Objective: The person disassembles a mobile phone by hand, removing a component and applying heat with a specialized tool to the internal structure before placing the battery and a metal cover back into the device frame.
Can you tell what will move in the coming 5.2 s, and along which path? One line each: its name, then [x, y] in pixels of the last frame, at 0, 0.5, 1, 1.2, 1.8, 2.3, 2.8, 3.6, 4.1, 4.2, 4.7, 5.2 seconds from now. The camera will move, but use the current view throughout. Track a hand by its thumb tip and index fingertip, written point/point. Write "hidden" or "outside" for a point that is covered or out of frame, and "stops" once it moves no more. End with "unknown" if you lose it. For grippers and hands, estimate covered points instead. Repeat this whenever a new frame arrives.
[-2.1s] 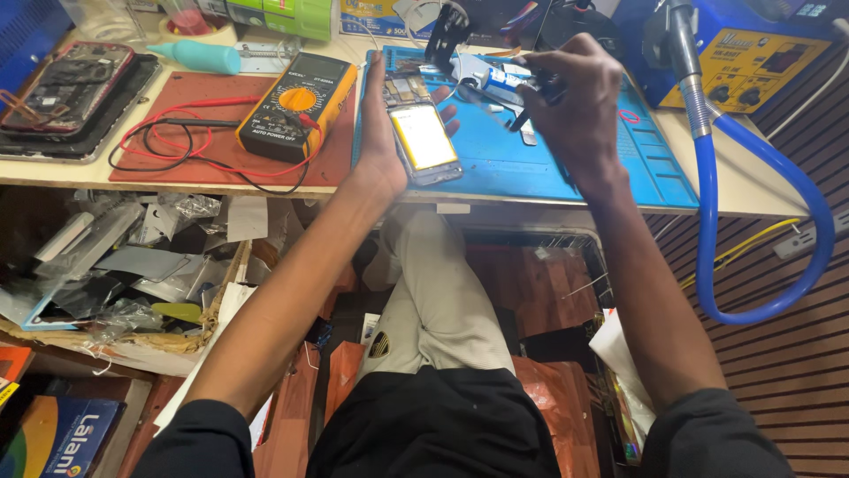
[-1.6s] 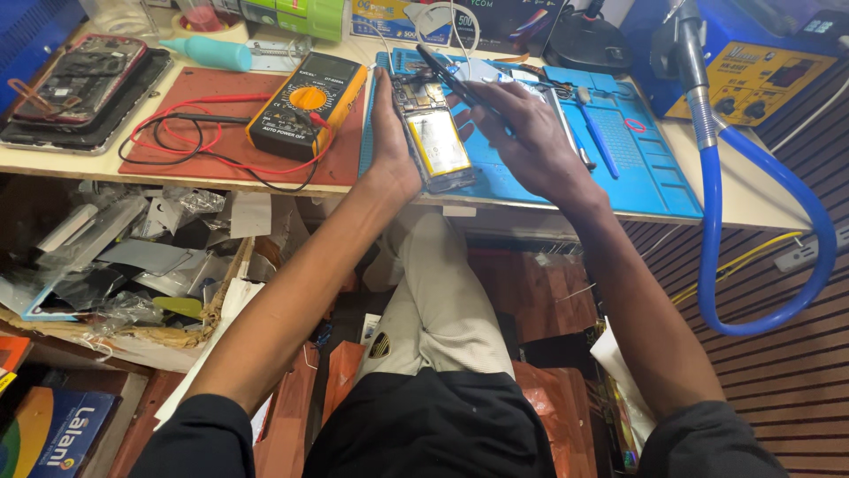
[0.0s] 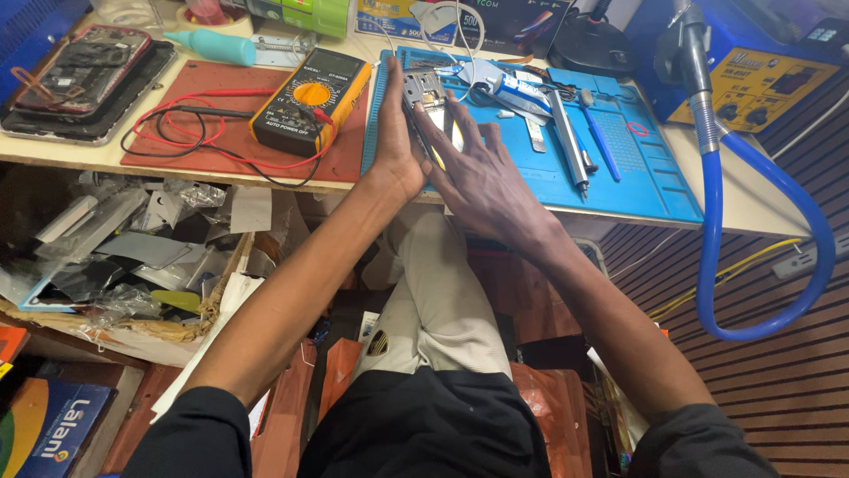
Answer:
opened smartphone with exposed battery: [435, 125] [440, 128] [448, 112] [457, 104] [479, 119] [476, 131] [466, 130] [468, 123] [478, 123] [476, 120] [485, 97] [482, 97]
black plastic phone frame: [424, 122] [436, 127] [448, 112] [457, 103] [479, 102] [476, 114] [466, 114] [468, 108] [477, 114] [475, 110] [485, 91] [482, 93]
left hand: [384, 59]/[431, 73] [382, 64]/[407, 63] [393, 70]/[413, 77] [410, 65]/[412, 67] [455, 93]/[450, 81] [451, 116]/[450, 96] [452, 118]/[444, 102] [437, 116]/[446, 98] [462, 115]/[468, 107] [461, 113]/[466, 103] [476, 97]/[478, 76] [487, 104]/[483, 84]
right hand: [428, 164]/[422, 108] [438, 196]/[430, 107] [462, 136]/[454, 101] [480, 128]/[471, 101] [521, 124]/[517, 100] [500, 130]/[499, 97] [485, 128]/[479, 112] [501, 119]/[505, 95] [493, 119]/[497, 105] [490, 115]/[493, 96] [487, 111]/[499, 79] [486, 103]/[497, 76]

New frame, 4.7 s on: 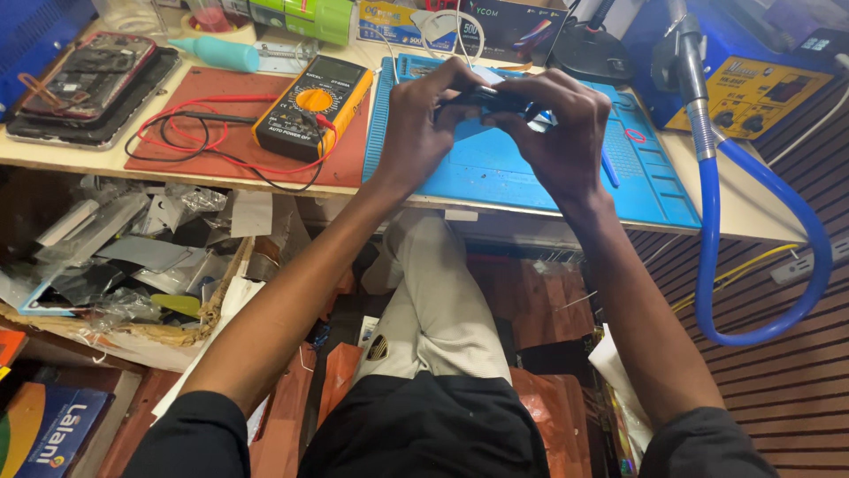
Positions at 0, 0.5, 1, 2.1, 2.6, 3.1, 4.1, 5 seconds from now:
opened smartphone with exposed battery: [486, 102] [483, 103] [491, 108] [494, 110] [489, 106] [499, 119] [495, 106] [487, 95]
black plastic phone frame: [486, 97] [483, 99] [491, 103] [494, 106] [490, 101] [500, 114] [497, 90] [488, 80]
left hand: [477, 103]/[479, 82] [488, 109]/[484, 90] [490, 110]/[483, 93] [492, 111]/[488, 100] [491, 110]/[486, 97] [488, 127]/[504, 100] [468, 103]/[471, 88] [459, 91]/[459, 73]
right hand: [488, 116]/[500, 85] [487, 108]/[498, 82] [494, 112]/[502, 87] [499, 115]/[509, 95] [501, 116]/[513, 86] [505, 114]/[520, 107] [503, 118]/[518, 89] [510, 108]/[533, 70]

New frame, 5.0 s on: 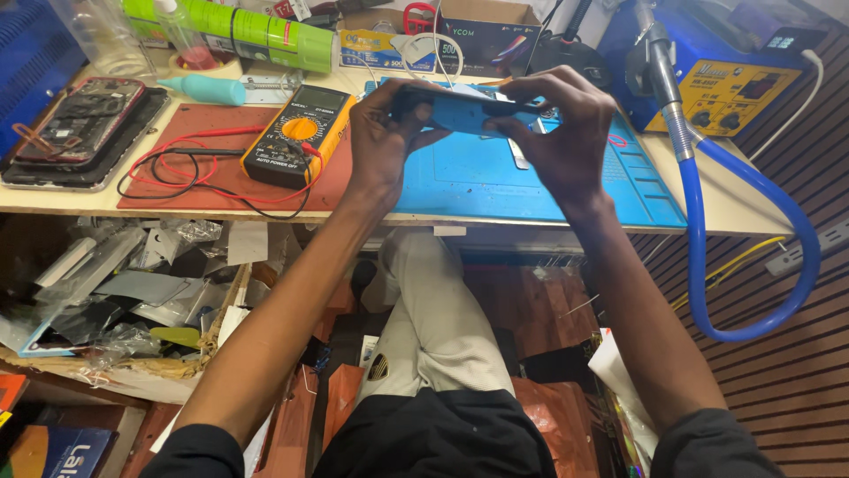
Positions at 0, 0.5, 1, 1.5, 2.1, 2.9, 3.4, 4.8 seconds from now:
opened smartphone with exposed battery: [462, 112] [462, 113] [471, 106] [458, 143] [448, 133] [460, 133] stops
black plastic phone frame: [462, 97] [462, 100] [471, 106] [461, 130] [451, 120] [462, 120] stops
left hand: [435, 109]/[434, 92] [431, 108]/[430, 92] [450, 133]/[447, 107] [459, 136]/[463, 106] [453, 132]/[451, 97] [465, 140]/[468, 99] [464, 143]/[461, 94] [465, 143]/[457, 93]
right hand: [485, 122]/[503, 86] [491, 122]/[510, 110] [531, 104]/[531, 101] [521, 109]/[507, 95] [485, 112]/[469, 118] [481, 118]/[502, 84] [504, 107]/[503, 102] [538, 77]/[529, 87]

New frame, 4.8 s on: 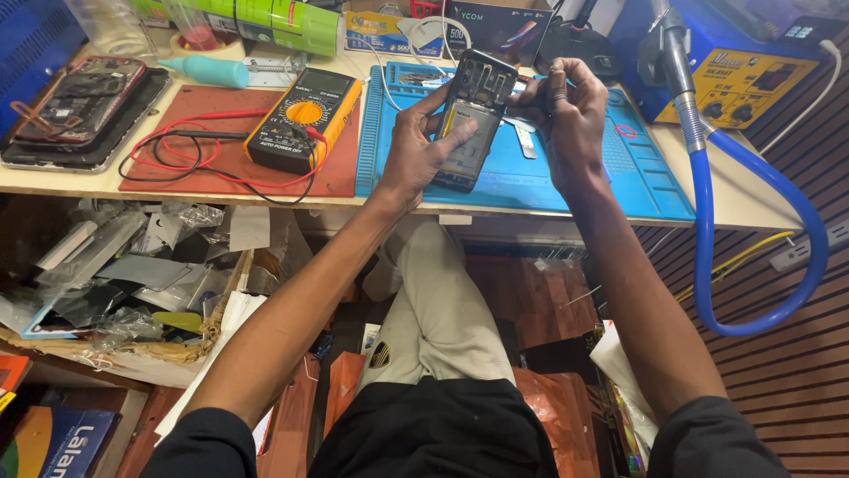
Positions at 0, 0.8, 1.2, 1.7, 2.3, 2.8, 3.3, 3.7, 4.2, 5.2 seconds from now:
right hand: [553, 63]/[543, 73] [554, 63]/[543, 71] [573, 58]/[553, 68] [541, 76]/[541, 83] [495, 99]/[497, 85] [504, 104]/[512, 98] [516, 97]/[520, 88] [543, 84]/[541, 84] [505, 93]/[509, 78] [522, 90]/[529, 83]

